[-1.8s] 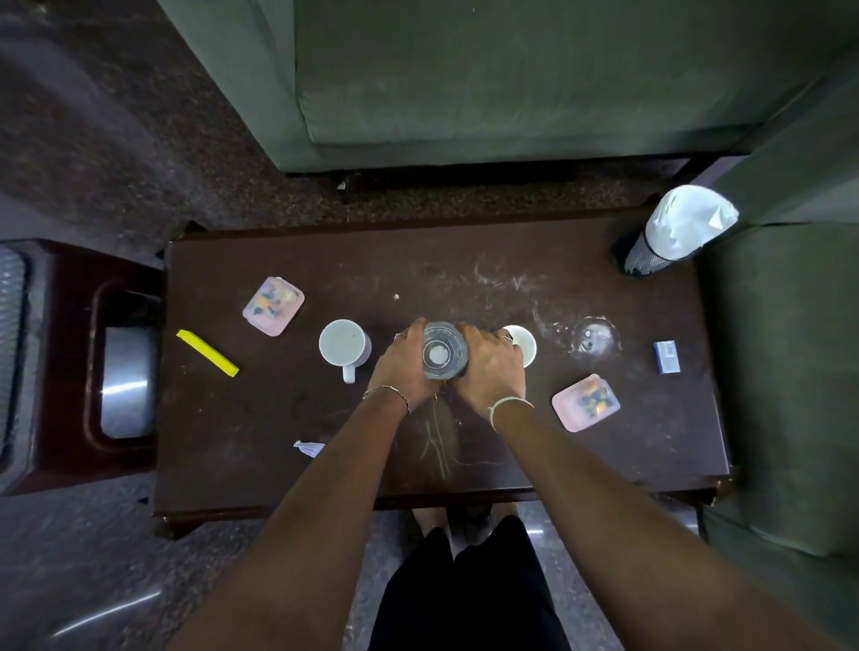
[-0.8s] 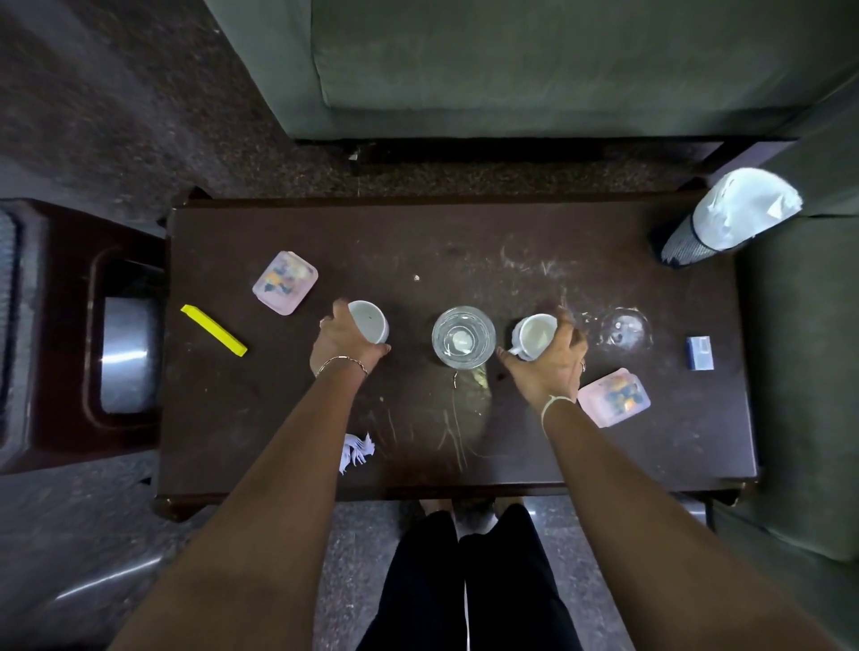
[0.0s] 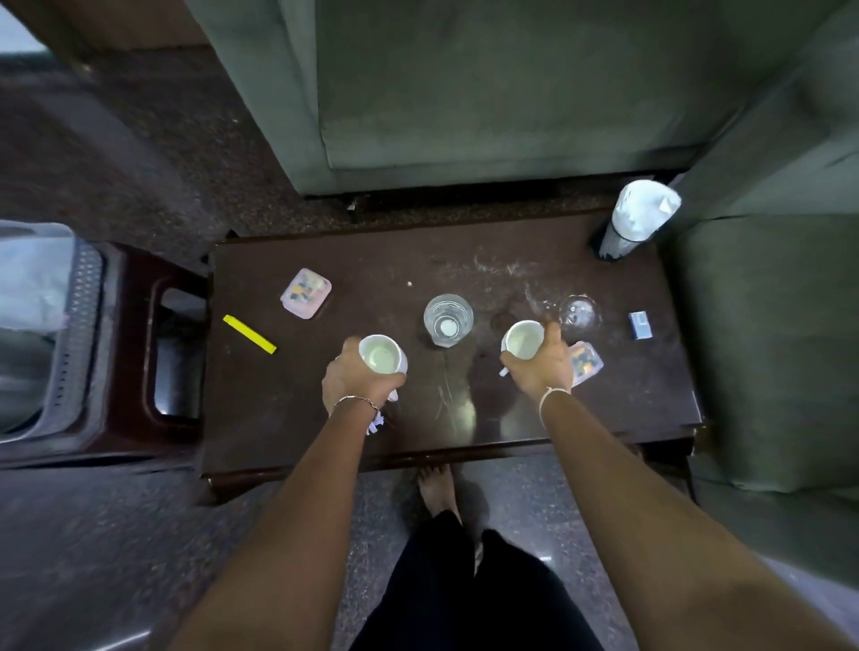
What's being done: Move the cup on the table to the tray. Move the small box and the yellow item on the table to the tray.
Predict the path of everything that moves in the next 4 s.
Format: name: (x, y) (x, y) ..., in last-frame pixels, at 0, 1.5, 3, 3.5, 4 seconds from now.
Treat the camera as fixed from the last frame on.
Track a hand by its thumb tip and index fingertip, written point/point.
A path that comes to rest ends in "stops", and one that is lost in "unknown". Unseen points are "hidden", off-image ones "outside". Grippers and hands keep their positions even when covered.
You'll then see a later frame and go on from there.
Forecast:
white cup: (381, 357) outside outside outside outside
white cup: (523, 341) outside (25, 301) stops
left hand: (403, 374)/(370, 348) outside outside outside (199, 276)/(199, 268)
right hand: (502, 356)/(540, 330) outside (24, 326)/(35, 277) (9, 296)/(29, 257) (246, 316)/(260, 286)

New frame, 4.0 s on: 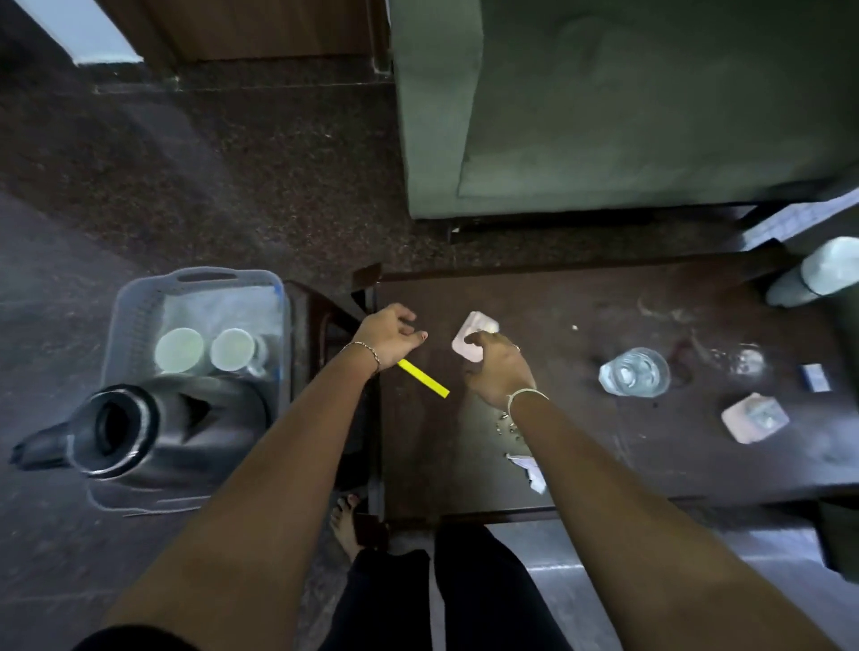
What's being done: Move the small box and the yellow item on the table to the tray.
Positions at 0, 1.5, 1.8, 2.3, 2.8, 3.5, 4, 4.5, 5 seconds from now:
small pink box: (474, 336) (396, 354) (369, 377) (381, 357) (270, 275) (145, 313) (164, 315) (161, 318) (159, 319)
yellow sealing clip: (424, 378) (424, 378) (417, 372) (421, 354) (328, 297) (194, 301) (197, 300) (190, 302) (139, 307)
left hand: (427, 335)/(414, 323) (397, 354)/(397, 359) (368, 377)/(371, 382) (376, 359)/(379, 364) (238, 281)/(257, 288) (105, 319)/(104, 326) (133, 312)/(116, 318) (137, 326)/(122, 319) (133, 302)/(148, 313)
right hand: (470, 375)/(472, 341) (429, 339)/(437, 358) (422, 392)/(428, 371) (421, 367)/(427, 360) (331, 311)/(329, 295) (212, 312)/(208, 307) (210, 315)/(206, 303) (203, 316)/(201, 306) (147, 321)/(158, 312)

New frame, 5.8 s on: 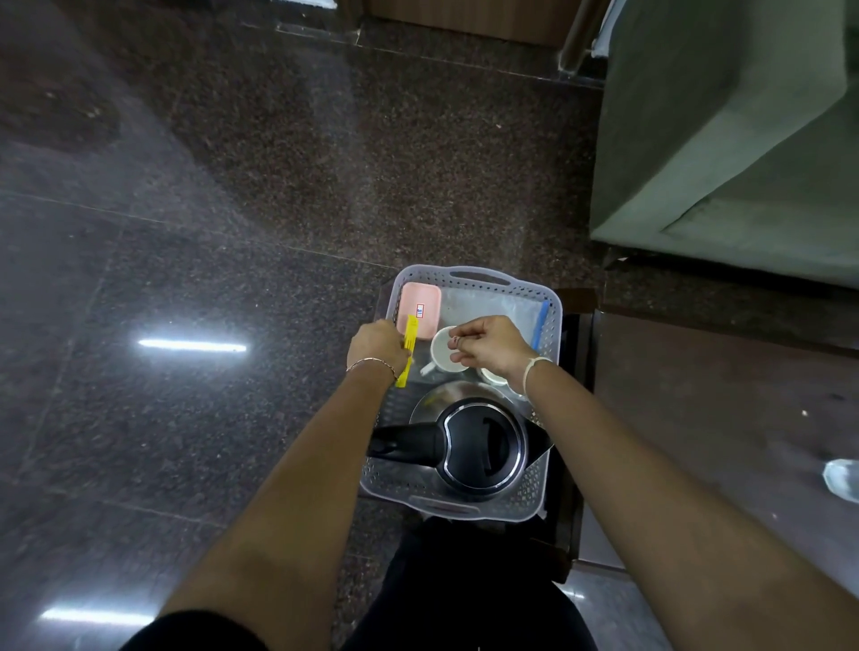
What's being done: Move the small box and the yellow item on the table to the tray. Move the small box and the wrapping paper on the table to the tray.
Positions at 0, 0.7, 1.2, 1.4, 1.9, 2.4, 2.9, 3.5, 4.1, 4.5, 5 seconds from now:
yellow sealing clip: (407, 352) (408, 370) (434, 366) (434, 366) hidden hidden hidden hidden hidden hidden hidden
left hand: (403, 351)/(396, 349) (416, 326)/(418, 332) (641, 354)/(657, 365) (781, 441)/(797, 455) outside outside outside outside outside outside outside
right hand: (457, 345)/(453, 340) (489, 344)/(484, 335) (678, 396)/(673, 388) (806, 482)/(795, 472) outside outside outside outside outside outside outside

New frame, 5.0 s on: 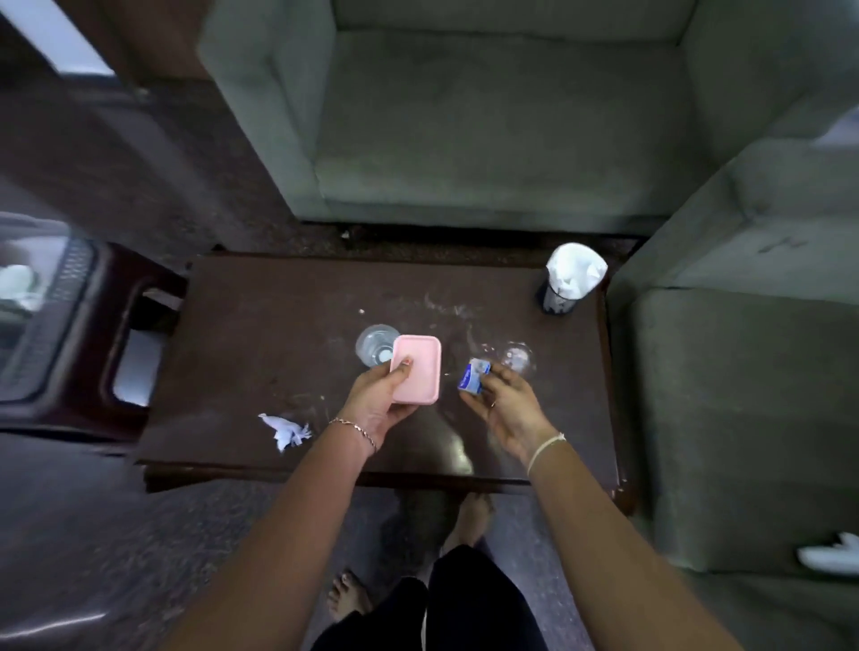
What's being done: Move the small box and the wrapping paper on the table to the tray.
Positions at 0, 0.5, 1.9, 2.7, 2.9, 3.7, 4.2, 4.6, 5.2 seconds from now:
small pink box: (415, 369) (82, 460) outside (1, 240) (15, 244) (24, 248) (19, 249) stops
small blue and white packet: (474, 376) (176, 416) outside (44, 260) (52, 265) (62, 278) stops
left hand: (412, 362)/(414, 364) (65, 464)/(75, 455) outside outside/(7, 224) outside/(18, 226) (12, 243)/(29, 238) outside/(16, 226) (53, 261)/(63, 258) (203, 403)/(206, 402)
right hand: (479, 376)/(473, 364) (159, 424)/(160, 410) outside (25, 252)/(42, 244) (38, 257)/(47, 246) (54, 267)/(62, 265) (26, 261)/(35, 259) (90, 308)/(96, 309) (271, 451)/(291, 427)

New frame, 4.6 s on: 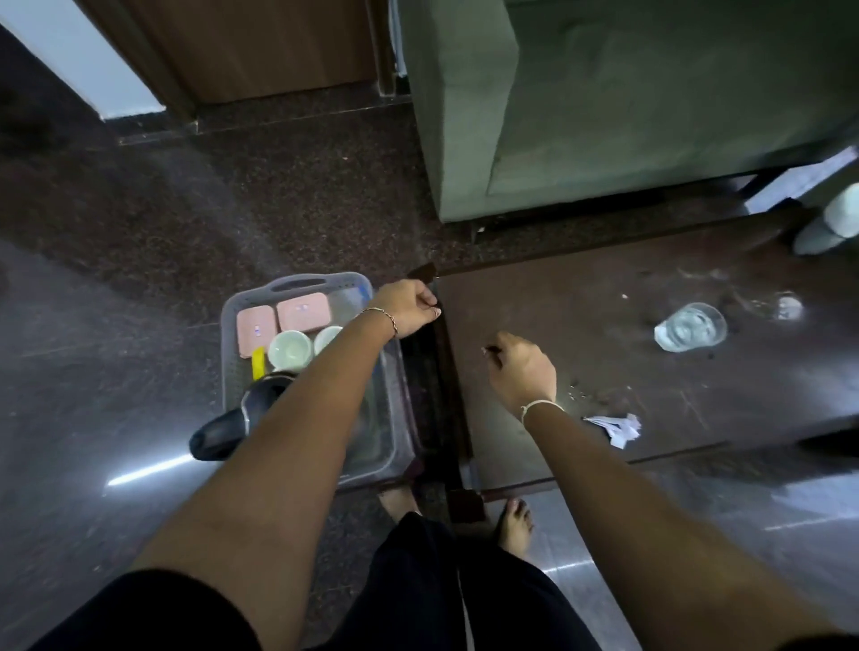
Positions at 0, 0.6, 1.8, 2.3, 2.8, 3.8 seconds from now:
crumpled white wrapping paper: (616, 428) (614, 427) (553, 384) (396, 307) (338, 284) (348, 306)
left hand: (438, 312)/(433, 307) (572, 420)/(575, 418) (551, 366)/(543, 362) (371, 307)/(373, 300) (307, 281)/(311, 279) (333, 296)/(335, 290)
right hand: (491, 352)/(487, 352) (637, 450)/(637, 423) (565, 389)/(563, 389) (420, 322)/(431, 313) (354, 293)/(358, 285) (359, 304)/(360, 299)

